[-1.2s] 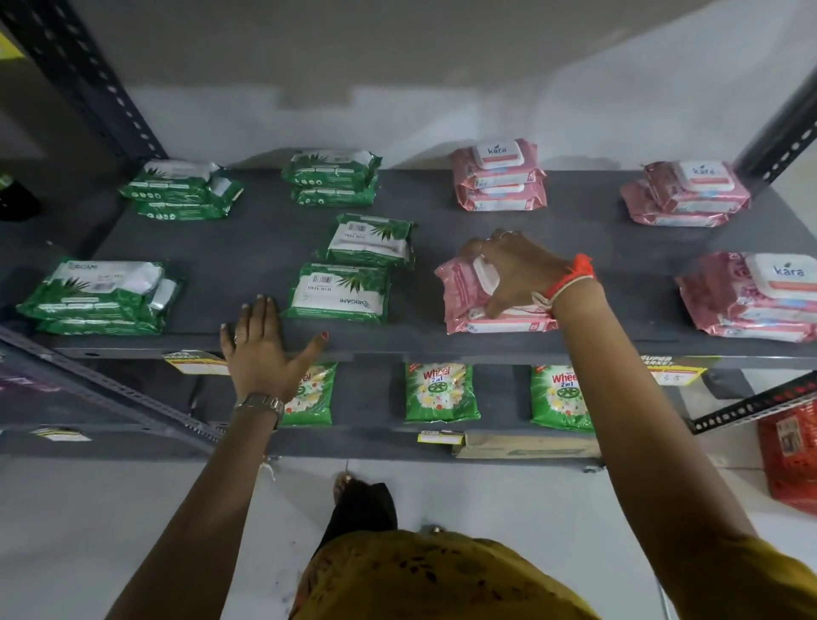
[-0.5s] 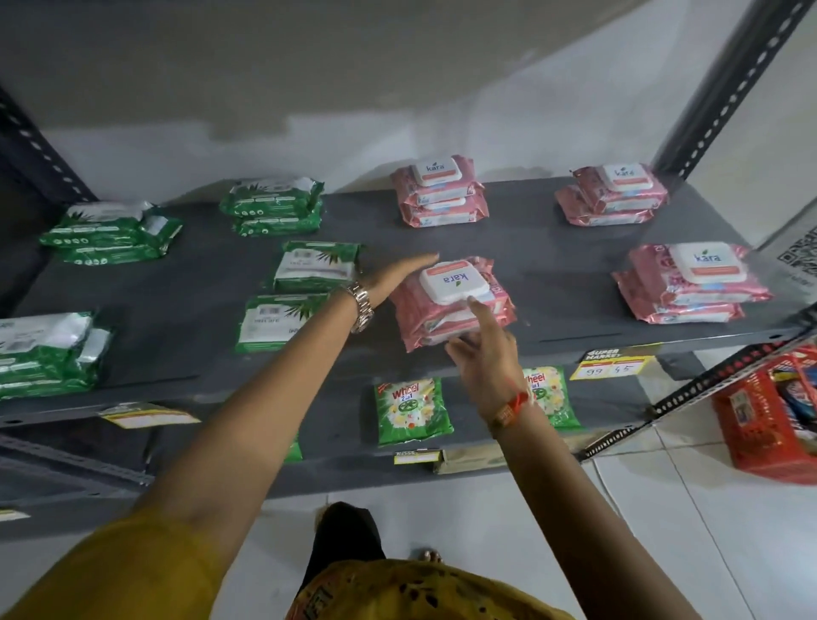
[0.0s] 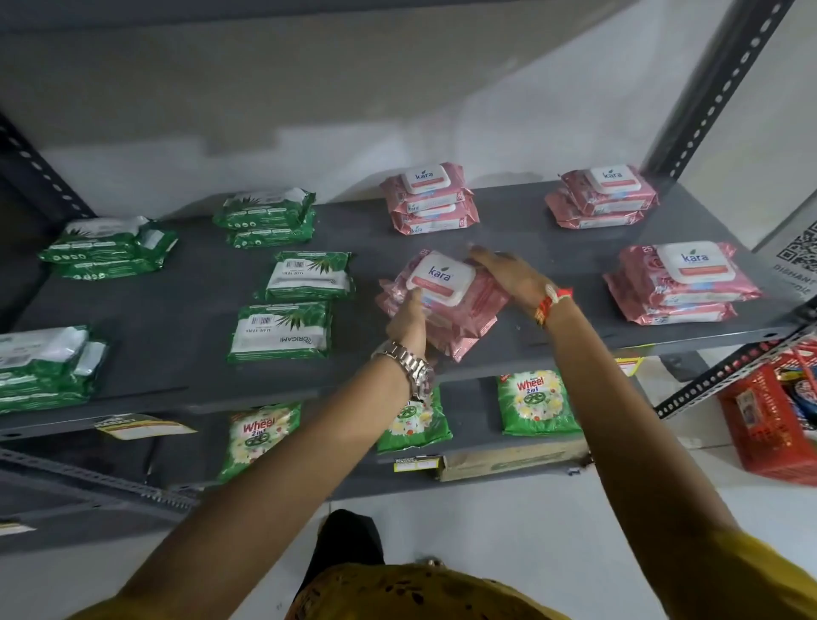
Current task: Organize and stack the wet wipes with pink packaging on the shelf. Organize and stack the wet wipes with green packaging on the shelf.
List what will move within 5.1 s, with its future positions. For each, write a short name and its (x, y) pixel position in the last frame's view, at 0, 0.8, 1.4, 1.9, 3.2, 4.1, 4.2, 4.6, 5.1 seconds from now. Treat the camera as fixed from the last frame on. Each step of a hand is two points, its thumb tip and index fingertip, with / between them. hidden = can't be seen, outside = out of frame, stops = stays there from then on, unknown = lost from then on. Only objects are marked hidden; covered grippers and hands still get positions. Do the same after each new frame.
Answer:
green Origami wet wipe pack: (309, 275) (309, 275) (309, 275) (309, 275) (239, 313) (248, 310) stops
green Origami wet wipe pack: (281, 332) (281, 332) (281, 332) (281, 332) (281, 332) (260, 345) (256, 346) (267, 350) (261, 346)
left hand: (423, 282)/(429, 313) (402, 299)/(414, 310) (399, 289)/(423, 319) (291, 291)/(284, 275) (169, 302)/(184, 301) (240, 318)/(220, 338) (208, 309)/(176, 316) (204, 314)/(211, 322) (202, 307)/(205, 327)
right hand: (465, 246)/(456, 272) (487, 270)/(480, 278) (490, 264)/(486, 265) (403, 243)/(418, 208) (205, 349)/(226, 319) (269, 274)/(273, 283) (290, 283)/(310, 279) (290, 310)/(298, 306) (294, 315)/(297, 317)

